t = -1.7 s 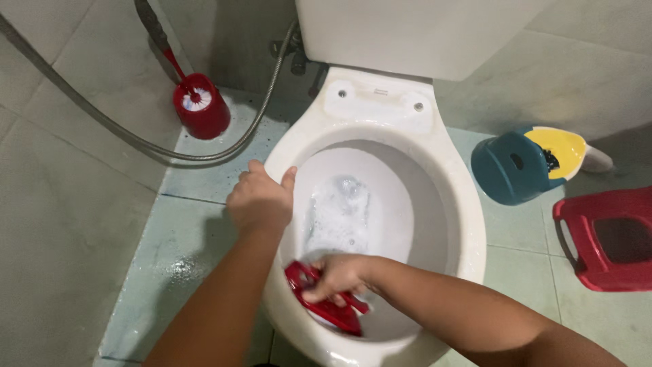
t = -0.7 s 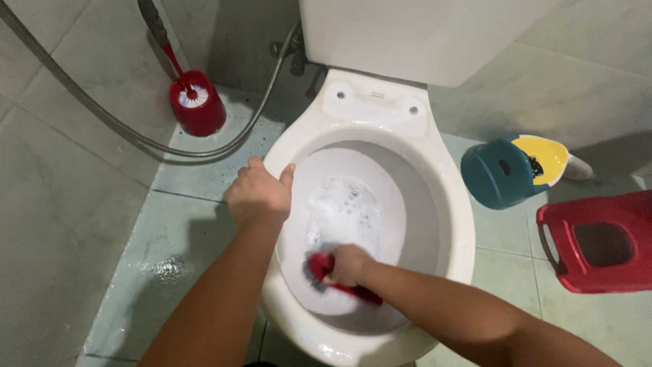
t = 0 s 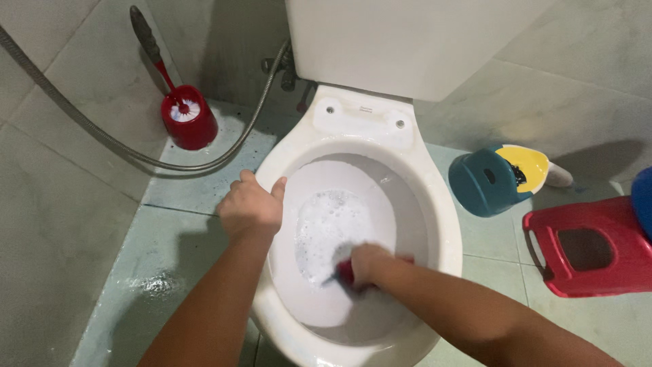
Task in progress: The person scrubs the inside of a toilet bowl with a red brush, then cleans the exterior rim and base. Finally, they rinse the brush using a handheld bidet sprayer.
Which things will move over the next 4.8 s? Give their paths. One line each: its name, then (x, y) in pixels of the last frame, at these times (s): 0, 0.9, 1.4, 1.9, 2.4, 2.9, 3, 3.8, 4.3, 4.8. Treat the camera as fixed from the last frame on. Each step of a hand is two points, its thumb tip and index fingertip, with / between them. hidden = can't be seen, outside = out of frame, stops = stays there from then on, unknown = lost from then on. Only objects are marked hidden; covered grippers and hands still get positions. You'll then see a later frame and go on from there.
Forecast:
red hand scrub brush: (365, 272) (373, 190) (360, 223) (367, 242) (402, 117) (395, 106) (426, 111) (459, 192) (445, 213) (454, 233)
right hand: (354, 297)/(361, 281) (352, 194)/(350, 195) (343, 229)/(344, 229) (352, 251)/(348, 238) (382, 116)/(404, 107) (372, 107)/(393, 100) (407, 108)/(423, 98) (446, 190)/(460, 179) (442, 216)/(453, 214) (448, 244)/(463, 237)

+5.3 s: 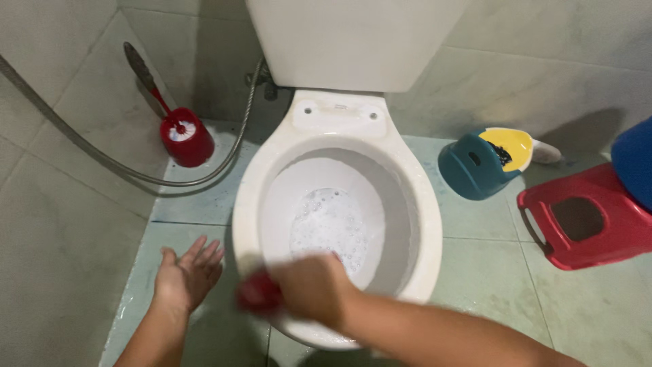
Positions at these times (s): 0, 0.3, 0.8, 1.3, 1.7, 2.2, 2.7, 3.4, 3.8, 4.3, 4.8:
red hand scrub brush: (267, 293) (286, 146) (279, 150) (273, 213) (282, 197) (288, 209) (344, 166) (277, 224) (276, 218) (288, 198) (215, 226)
left hand: (167, 243)/(210, 236) (217, 229)/(235, 228) (239, 214)/(241, 217) (240, 215)/(240, 214) (244, 217)/(242, 217) (273, 217)/(243, 221) (265, 222)/(237, 225) (247, 212)/(238, 217) (238, 211)/(235, 214) (248, 214)/(230, 208) (254, 220)/(236, 210)
right hand: (291, 296)/(293, 283) (270, 155)/(279, 151) (274, 157)/(282, 154) (271, 203)/(279, 207) (284, 185)/(290, 193) (282, 202)/(283, 210) (323, 163)/(327, 172) (277, 220)/(286, 224) (280, 211)/(288, 213) (260, 232)/(267, 227) (205, 291)/(215, 270)

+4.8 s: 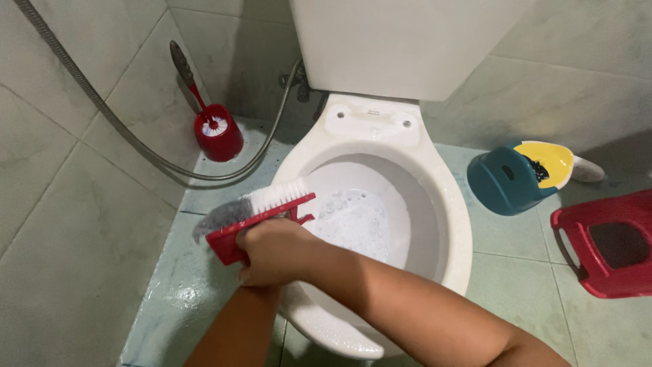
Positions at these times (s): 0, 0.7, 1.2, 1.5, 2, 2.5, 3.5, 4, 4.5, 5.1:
red hand scrub brush: (257, 219) (323, 194) (308, 188) (373, 163) (359, 166) (339, 170) (344, 294) (378, 304) (406, 294) (359, 216)
left hand: (289, 216)/(271, 204) (285, 208)/(266, 198) (279, 205)/(268, 194) (279, 205)/(268, 195) (284, 206)/(273, 196) (285, 208)/(273, 197) (271, 202)/(264, 190) (271, 202)/(263, 190) (272, 203)/(264, 192) (346, 243)/(341, 205)
right hand: (246, 282)/(254, 262) (322, 209)/(327, 204) (303, 183)/(308, 184) (370, 147)/(379, 154) (361, 154)/(360, 160) (342, 158)/(346, 158) (327, 292)/(320, 286) (363, 316)/(358, 307) (402, 324)/(386, 306) (363, 203)/(359, 211)

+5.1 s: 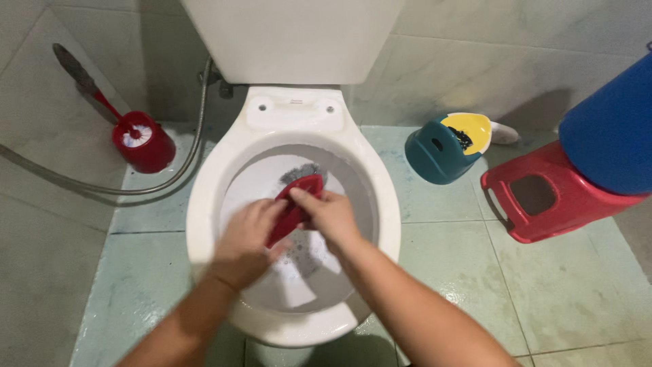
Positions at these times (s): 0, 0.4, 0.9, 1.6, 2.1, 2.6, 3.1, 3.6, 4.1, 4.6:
red hand scrub brush: (295, 204) (283, 220) (371, 267) (364, 214) (355, 204) (315, 194) (354, 280) (366, 231) (345, 196) (343, 258)
left hand: (282, 235)/(273, 195) (275, 227)/(279, 213) (363, 254)/(361, 249) (354, 194)/(346, 195) (342, 182)/(339, 188) (307, 173)/(305, 184) (379, 247)/(371, 249) (370, 202)/(361, 206) (345, 177)/(337, 180) (355, 236)/(342, 239)
right hand: (298, 190)/(297, 199) (346, 184)/(350, 172) (379, 167)/(389, 164) (389, 170)/(386, 171) (390, 165)/(389, 170) (391, 163)/(391, 170) (392, 160)/(393, 167) (391, 161)/(393, 170) (394, 161)/(396, 172) (379, 170)/(399, 173)

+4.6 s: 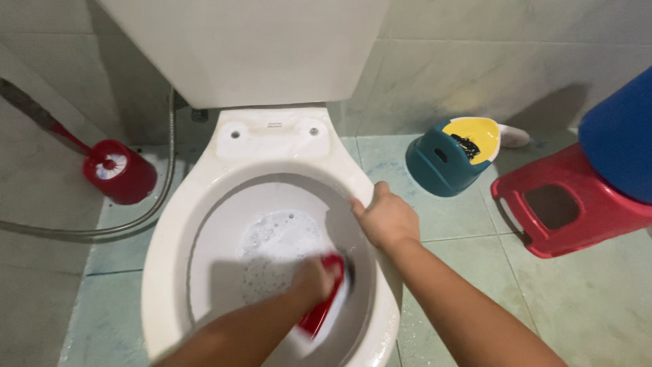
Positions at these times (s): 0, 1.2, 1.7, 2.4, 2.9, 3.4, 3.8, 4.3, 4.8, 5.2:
red hand scrub brush: (324, 294) (313, 334) (317, 324) (277, 238) (268, 244) (220, 239) (296, 205) (270, 199) (257, 215) (211, 275)
left hand: (337, 268)/(322, 270) (340, 308)/(328, 304) (340, 300)/(323, 301) (270, 215)/(279, 218) (168, 214)/(138, 186) (177, 205)/(146, 186) (180, 209)/(149, 189) (176, 213)/(143, 192) (173, 214)/(138, 193) (176, 216)/(142, 200)
right hand: (353, 199)/(378, 200) (353, 199)/(381, 200) (349, 197)/(376, 198) (339, 203)/(351, 187) (268, 213)/(268, 221) (202, 216)/(214, 222) (302, 182)/(307, 188) (258, 182)/(267, 184) (235, 217)/(250, 212) (193, 265)/(196, 261)

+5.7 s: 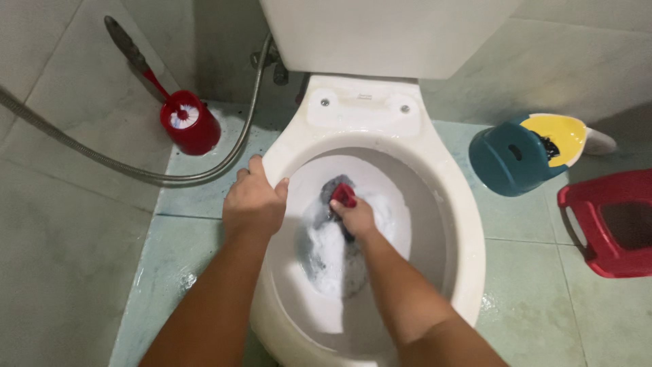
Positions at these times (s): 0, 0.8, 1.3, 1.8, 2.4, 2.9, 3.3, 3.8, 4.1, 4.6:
red hand scrub brush: (342, 204) (320, 225) (305, 276) (382, 207) (309, 187) (296, 205) (327, 300) (286, 248) (349, 247) (354, 179)
right hand: (331, 202)/(337, 200) (312, 235)/(320, 229) (305, 290)/(317, 285) (369, 213)/(369, 213) (312, 174)/(309, 176) (294, 191)/(288, 198) (305, 293)/(311, 282) (282, 232)/(285, 241) (334, 259)/(335, 246) (351, 165)/(347, 168)

